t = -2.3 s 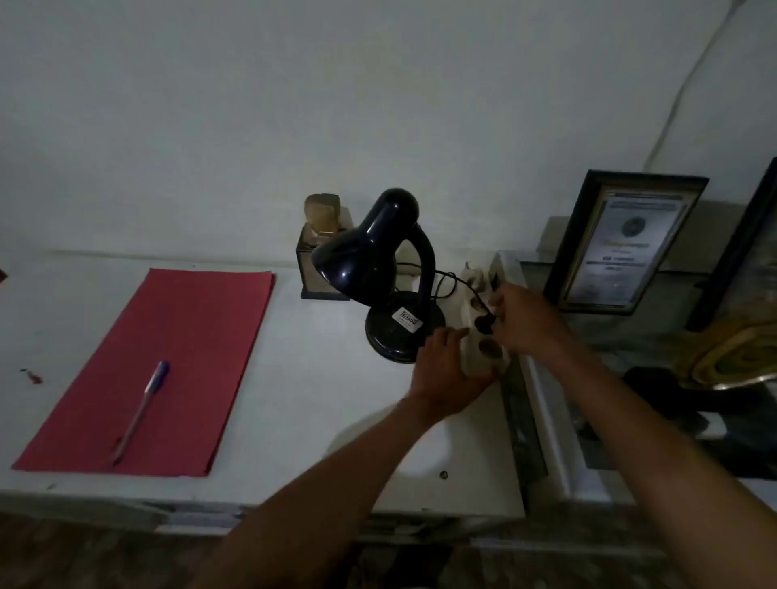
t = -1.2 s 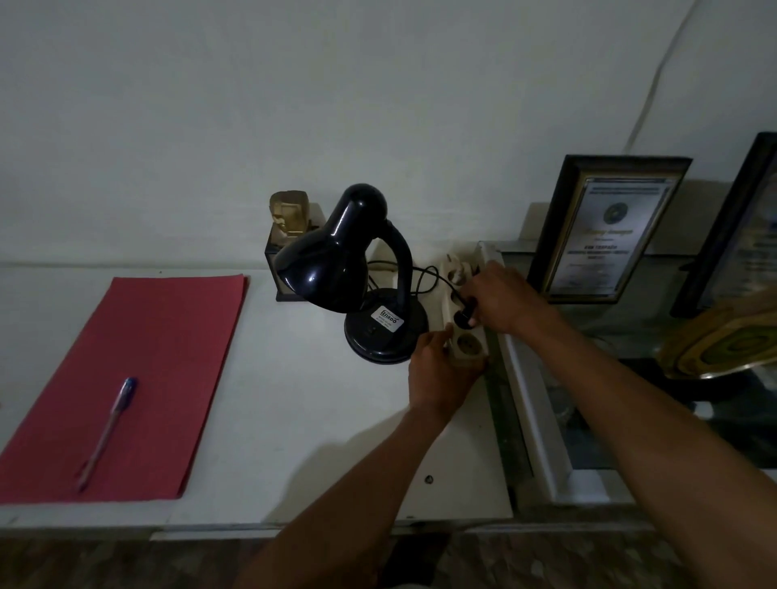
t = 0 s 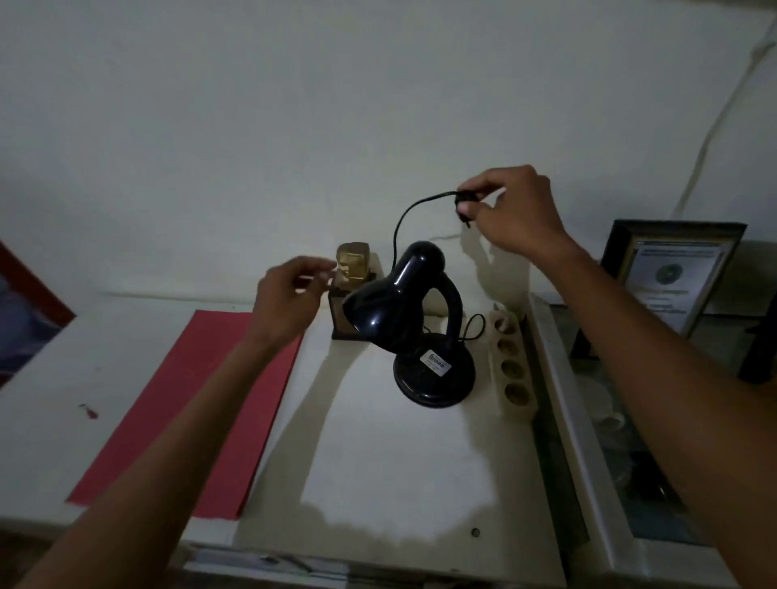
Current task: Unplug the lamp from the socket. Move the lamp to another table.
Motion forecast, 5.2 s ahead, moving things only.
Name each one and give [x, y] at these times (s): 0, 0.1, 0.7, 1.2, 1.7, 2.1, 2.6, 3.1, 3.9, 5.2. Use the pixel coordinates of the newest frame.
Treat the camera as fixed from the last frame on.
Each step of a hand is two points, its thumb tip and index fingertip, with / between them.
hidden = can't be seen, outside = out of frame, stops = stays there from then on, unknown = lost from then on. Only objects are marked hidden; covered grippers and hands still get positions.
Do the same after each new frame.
black desk lamp: [412, 323] [412, 323] [412, 323] [416, 319] [413, 321] [401, 339] [452, 509] hidden hidden hidden
black lamp plug: [466, 204] [434, 200] [364, 230] [287, 306] [294, 343] [243, 319] [277, 355] outside hidden hidden
left hand: [321, 275]/[332, 269] [336, 235]/[342, 228] [351, 237]/[353, 227] [279, 314]/[278, 303] [283, 349]/[287, 337] [233, 330]/[236, 316] [268, 364]/[280, 348] outside unknown
right hand: [460, 205]/[457, 190] [427, 199]/[424, 185] [470, 252]/[468, 220] [392, 384]/[450, 337] [394, 391]/[451, 338] [367, 441]/[439, 363] outside/[480, 509] outside unknown

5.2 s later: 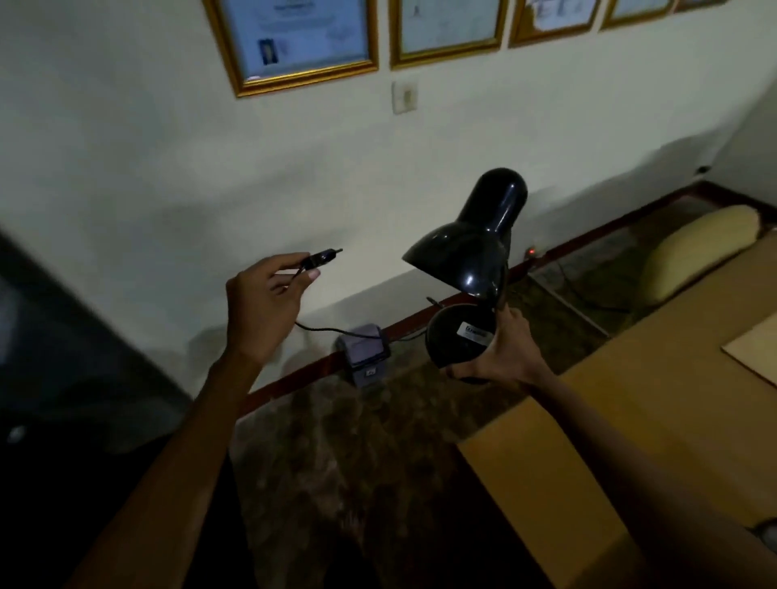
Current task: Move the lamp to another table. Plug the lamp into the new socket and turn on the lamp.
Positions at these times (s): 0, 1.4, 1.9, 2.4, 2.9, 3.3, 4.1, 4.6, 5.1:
black desk lamp: [476, 272] outside outside outside outside outside outside stops
black lamp plug: [319, 259] [769, 85] outside outside outside outside outside outside outside
left hand: [313, 275]/[305, 259] [757, 85]/[767, 75] outside outside outside outside outside outside outside
right hand: [446, 369]/[478, 300] [766, 226]/outside outside outside outside outside outside outside outside

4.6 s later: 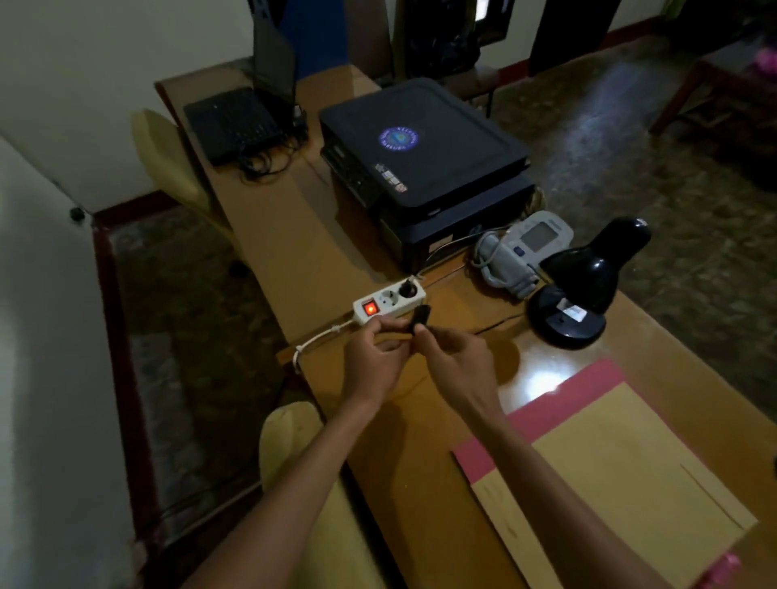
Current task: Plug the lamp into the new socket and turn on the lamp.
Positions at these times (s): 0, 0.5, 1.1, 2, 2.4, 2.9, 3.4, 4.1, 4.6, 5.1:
black lamp plug: [420, 318] [416, 311] [390, 296] stops
left hand: [418, 337]/[408, 326] [371, 331]/[354, 303] [375, 322]/[358, 300] [377, 329]/[358, 302] [473, 411]/[460, 370] [492, 439]/[466, 389] stops
right hand: [420, 326]/[409, 329] [412, 309]/[413, 302] [384, 289]/[376, 257] [382, 293]/[388, 264] [544, 349]/[557, 334] [552, 353]/[567, 320] [566, 348]/[570, 319] [565, 346]/[567, 321] [579, 343]/[568, 323] [576, 345]/[574, 319]

